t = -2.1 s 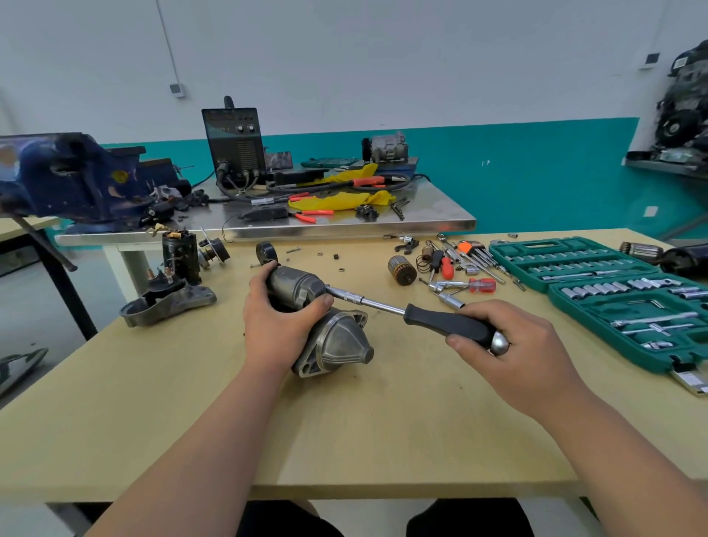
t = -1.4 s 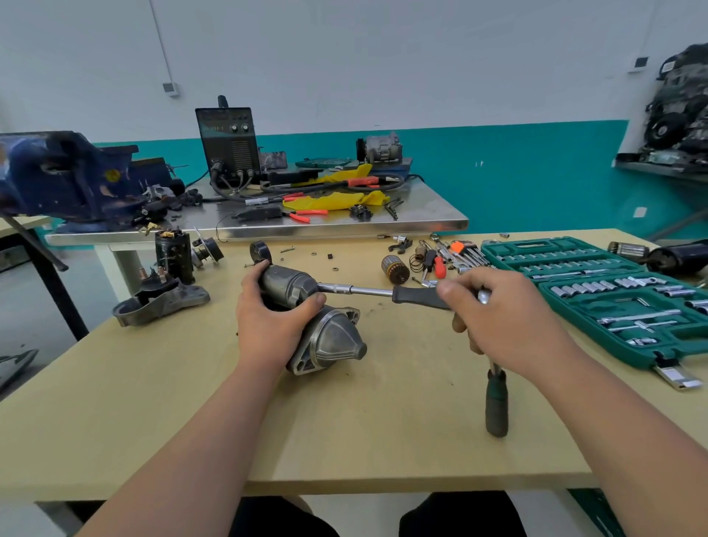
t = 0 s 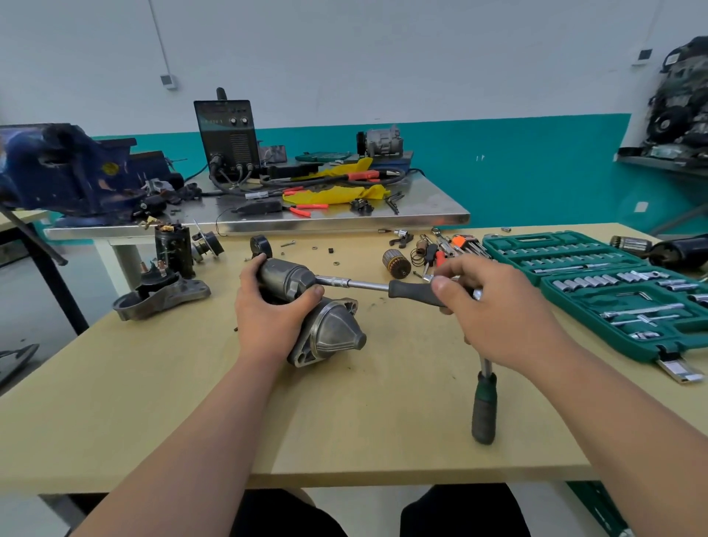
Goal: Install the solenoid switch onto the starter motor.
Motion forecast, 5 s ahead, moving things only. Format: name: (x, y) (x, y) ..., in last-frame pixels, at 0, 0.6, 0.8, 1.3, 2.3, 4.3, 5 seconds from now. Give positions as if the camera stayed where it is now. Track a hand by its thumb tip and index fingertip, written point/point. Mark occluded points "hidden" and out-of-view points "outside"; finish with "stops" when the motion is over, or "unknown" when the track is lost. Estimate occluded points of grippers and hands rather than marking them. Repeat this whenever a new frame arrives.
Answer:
starter motor with solenoid: (312, 317) (310, 313) (309, 314) (309, 314) (303, 314) (338, 293) (338, 295)
ratchet wrench with socket extension: (454, 296) (450, 293) (444, 302) (445, 293) (429, 311) (416, 326) (416, 326)
left hand: (320, 289)/(270, 253) (322, 283)/(268, 252) (318, 286)/(266, 255) (317, 280)/(265, 251) (314, 283)/(266, 250) (364, 279)/(309, 244) (358, 284)/(300, 249)
right hand: (430, 276)/(428, 269) (425, 281)/(422, 283) (419, 316)/(422, 285) (436, 259)/(422, 282) (424, 283)/(404, 294) (362, 267)/(356, 266) (362, 262)/(354, 271)

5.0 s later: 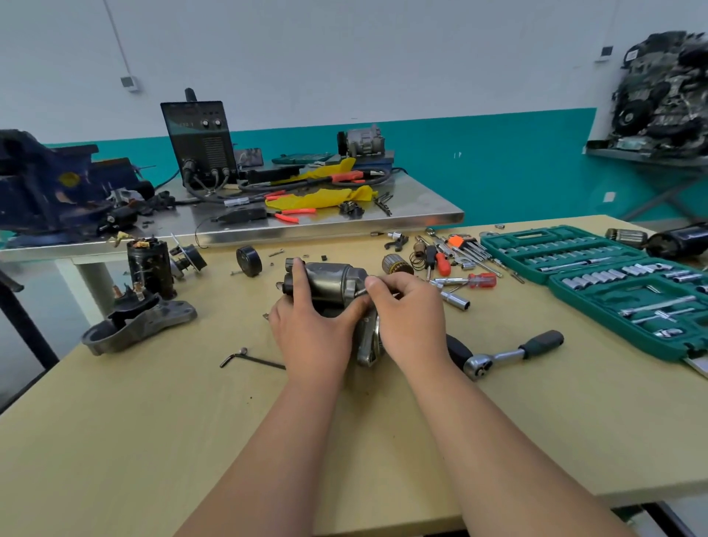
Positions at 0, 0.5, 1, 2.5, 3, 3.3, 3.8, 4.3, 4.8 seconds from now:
ratchet wrench with socket extension: (471, 361) (471, 361) (471, 361) (547, 279) (561, 262) (557, 262) (544, 269) (543, 273) (529, 267)
left hand: (365, 297)/(297, 262) (365, 300)/(297, 258) (372, 295)/(299, 258) (367, 292)/(310, 257) (351, 281)/(326, 257) (353, 274)/(327, 253) (378, 284)/(344, 247) (381, 283)/(371, 258) (389, 266)/(382, 266)
right hand: (372, 275)/(365, 284) (366, 290)/(358, 290) (368, 272)/(375, 299) (501, 291)/(507, 284) (521, 259)/(517, 259) (514, 261)/(509, 261) (505, 254)/(500, 271) (502, 257)/(499, 269) (511, 259)/(500, 260)

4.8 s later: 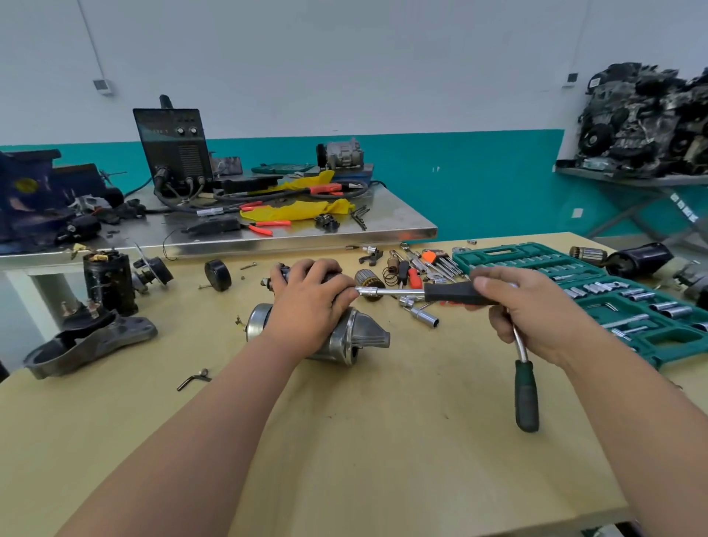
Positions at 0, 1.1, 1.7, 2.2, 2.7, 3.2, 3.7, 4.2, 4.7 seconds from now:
starter motor with solenoid: (321, 328) (320, 330) (316, 331) (315, 329) (310, 339) (302, 338) (303, 334) (304, 343) (314, 343)
ratchet wrench with socket extension: (485, 291) (484, 292) (476, 300) (470, 294) (454, 322) (451, 327) stops
left hand: (356, 285)/(350, 284) (352, 301)/(342, 281) (344, 306)/(326, 255) (347, 299)/(321, 262) (330, 331)/(305, 284) (324, 329)/(303, 294) (337, 311)/(296, 297) (333, 329)/(299, 296) (330, 361)/(289, 324)
right hand: (474, 279)/(464, 279) (468, 269)/(465, 286) (464, 285)/(456, 294) (466, 290)/(452, 282) (441, 305)/(440, 322) (309, 339)/(325, 308) (312, 336)/(325, 317) (322, 333)/(318, 315) (445, 350)/(451, 336)

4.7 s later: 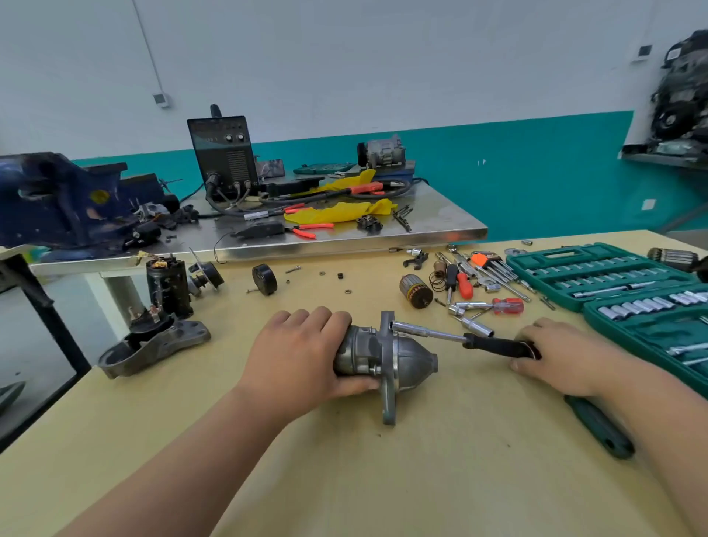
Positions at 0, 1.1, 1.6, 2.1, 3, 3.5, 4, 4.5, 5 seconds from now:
starter motor with solenoid: (363, 357) (370, 361) (369, 361) (371, 365) (349, 367) (343, 359) (338, 357) stops
ratchet wrench with socket extension: (515, 349) (537, 325) (585, 337) (574, 349) (556, 317) (545, 311) (532, 316) (584, 299) (584, 321)
left hand: (380, 378)/(337, 335) (394, 375)/(350, 321) (390, 372)/(349, 324) (399, 370)/(350, 332) (379, 325)/(340, 323) (376, 305)/(338, 318) (369, 302)/(333, 309) (364, 298)/(333, 310) (362, 303)/(333, 315)
right hand: (504, 367)/(509, 350) (538, 331)/(501, 291) (567, 315)/(545, 322) (552, 309)/(521, 329) (524, 294)/(530, 318) (514, 305)/(509, 294) (507, 319)/(496, 306) (580, 270)/(537, 286) (555, 307)/(539, 273)

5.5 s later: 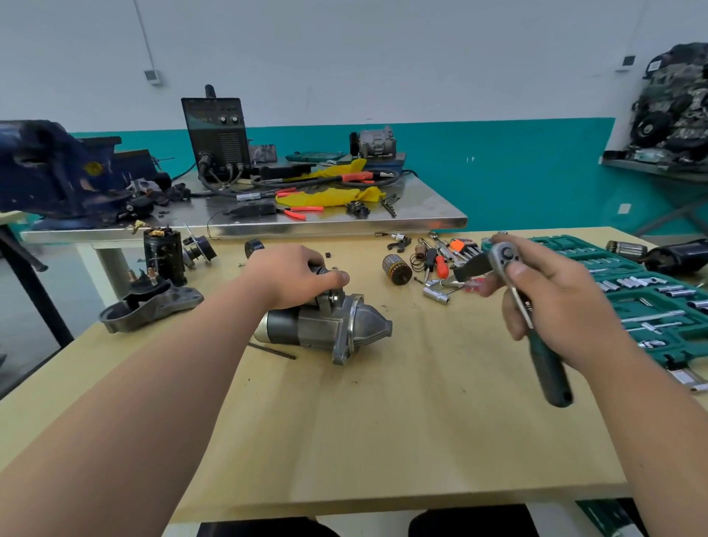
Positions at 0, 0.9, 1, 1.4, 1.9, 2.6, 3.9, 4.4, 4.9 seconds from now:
starter motor with solenoid: (321, 321) (315, 319) (315, 319) (315, 322) (321, 329) (327, 319) (324, 300) stops
ratchet wrench with socket extension: (500, 266) (494, 284) (491, 284) (488, 277) (488, 297) (483, 292) (467, 268) (467, 271) (468, 275)
left hand: (347, 270)/(319, 281) (347, 260)/(323, 266) (347, 260)/(322, 266) (345, 263)/(322, 274) (361, 289)/(333, 266) (346, 300)/(348, 271) (357, 285)/(346, 259) stops
right hand: (505, 258)/(484, 243) (495, 277)/(481, 285) (494, 277)/(479, 286) (480, 275)/(468, 269) (474, 271)/(469, 294) (469, 287)/(461, 286) (456, 260)/(445, 259) (457, 260)/(447, 259) (458, 263)/(448, 264)

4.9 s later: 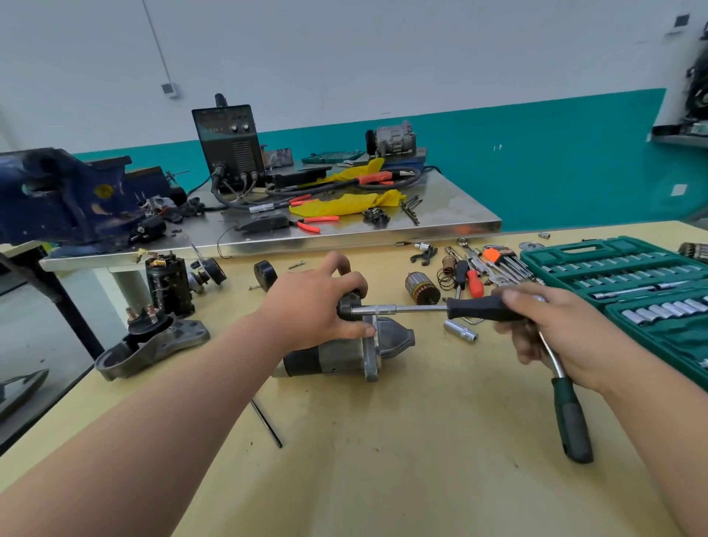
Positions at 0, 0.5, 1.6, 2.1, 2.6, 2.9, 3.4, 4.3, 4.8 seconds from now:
starter motor with solenoid: (337, 345) (337, 347) (336, 351) (288, 353) (283, 349) (285, 345) (289, 350) (289, 363) (287, 371)
ratchet wrench with socket extension: (512, 308) (512, 306) (513, 305) (452, 298) (447, 291) (441, 293) (441, 300) (459, 331) (460, 335)
left hand: (375, 330)/(360, 295) (375, 332)/(358, 296) (372, 322)/(356, 296) (321, 321)/(312, 293) (306, 304)/(320, 288) (319, 307)/(317, 291) (318, 310)/(307, 295) (310, 333)/(288, 282) (300, 342)/(286, 304)
right hand: (499, 293)/(485, 293) (496, 289)/(482, 284) (506, 280)/(490, 290) (451, 260)/(448, 303) (465, 298)/(440, 270) (428, 323)/(422, 274) (442, 293)/(424, 278) (447, 343)/(441, 319) (447, 349)/(438, 321)

